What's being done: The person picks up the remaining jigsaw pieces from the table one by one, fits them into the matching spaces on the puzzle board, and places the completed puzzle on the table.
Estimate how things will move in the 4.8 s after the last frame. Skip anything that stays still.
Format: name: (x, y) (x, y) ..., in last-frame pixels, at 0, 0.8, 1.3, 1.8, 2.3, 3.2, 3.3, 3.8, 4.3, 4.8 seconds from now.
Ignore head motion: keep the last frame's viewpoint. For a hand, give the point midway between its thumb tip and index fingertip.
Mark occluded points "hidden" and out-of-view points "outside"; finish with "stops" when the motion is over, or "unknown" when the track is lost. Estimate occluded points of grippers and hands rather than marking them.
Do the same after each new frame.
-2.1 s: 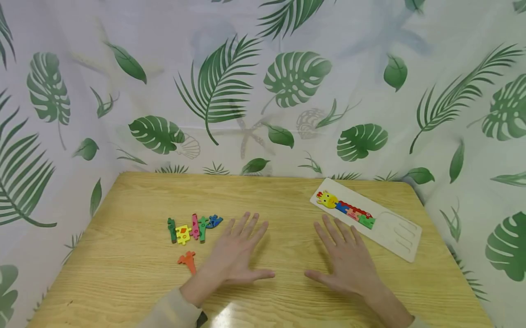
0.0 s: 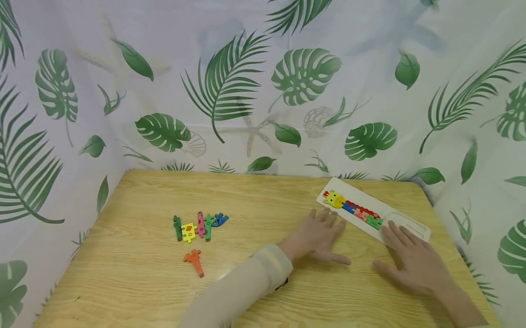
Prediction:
wooden giraffe puzzle board: (372, 219) (372, 219) (373, 218) (371, 219) (367, 220) (358, 223) (356, 224) (350, 224) (345, 226) (340, 226)
right hand: (376, 237) (391, 233) (391, 233) (390, 235) (385, 238) (375, 244) (373, 245) (367, 249) (361, 252) (354, 255)

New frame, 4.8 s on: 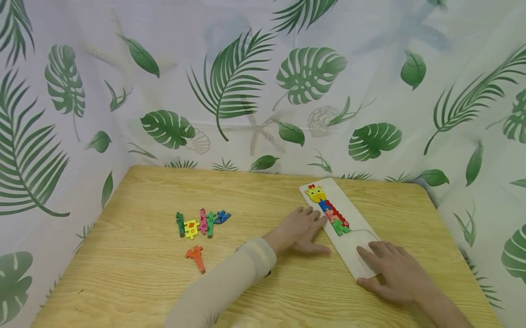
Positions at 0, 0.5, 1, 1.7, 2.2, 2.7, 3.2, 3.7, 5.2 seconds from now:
wooden giraffe puzzle board: (342, 226) (337, 226) (334, 227) (327, 229) (324, 229) (322, 231) (320, 233) (317, 236) (300, 242)
left hand: (332, 227) (326, 226) (323, 227) (318, 228) (314, 228) (312, 229) (309, 230) (306, 232) (291, 236)
right hand: (356, 255) (349, 257) (344, 259) (334, 260) (329, 260) (330, 253) (336, 241) (332, 241) (317, 247)

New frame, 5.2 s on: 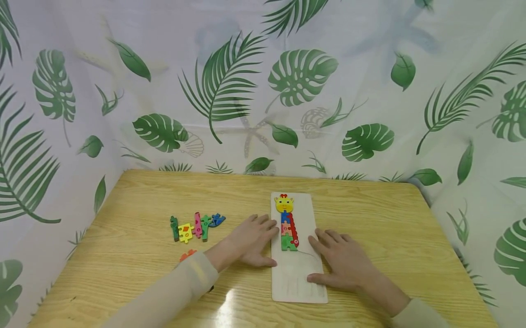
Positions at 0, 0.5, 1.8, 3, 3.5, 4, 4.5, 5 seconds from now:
wooden giraffe puzzle board: (295, 243) (288, 245) (283, 246) stops
left hand: (286, 238) (280, 239) (274, 241) (272, 240) (255, 234) (239, 231) (224, 237) (214, 246)
right hand: (312, 249) (305, 251) (302, 237) (301, 232) stops

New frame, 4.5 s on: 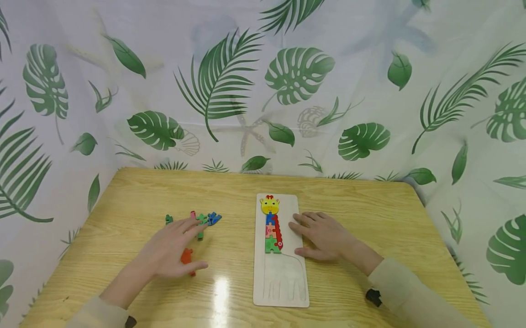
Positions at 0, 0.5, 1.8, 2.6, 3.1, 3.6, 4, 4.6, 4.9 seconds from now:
left hand: (220, 236) (210, 245) (197, 242) (194, 232) (196, 227) stops

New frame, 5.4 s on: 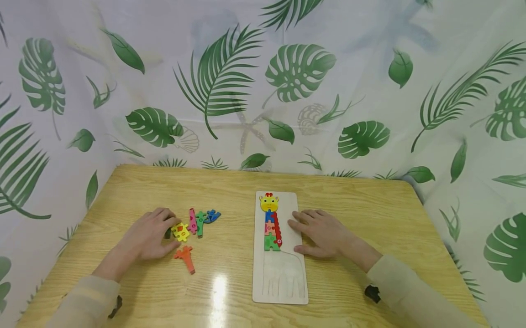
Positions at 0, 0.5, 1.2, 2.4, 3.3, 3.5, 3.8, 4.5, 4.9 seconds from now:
yellow jigsaw piece: (181, 232) (181, 233) (181, 234) (181, 236) (193, 234) (201, 236) (207, 237) (223, 242) (235, 246)
left hand: (196, 225) (197, 226) (197, 229) (194, 231) (205, 230) (211, 231) (217, 233) (232, 237) (243, 242)

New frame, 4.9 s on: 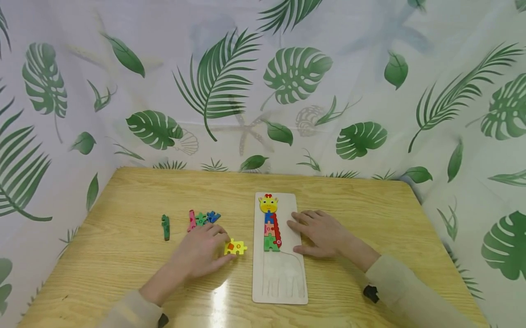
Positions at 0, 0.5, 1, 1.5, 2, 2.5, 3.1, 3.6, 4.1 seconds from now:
yellow jigsaw piece: (235, 247) (247, 252) (260, 251) (268, 253) (269, 255) (272, 259) stops
left hand: (242, 243) (253, 246) (266, 245) (272, 246) (275, 248) stops

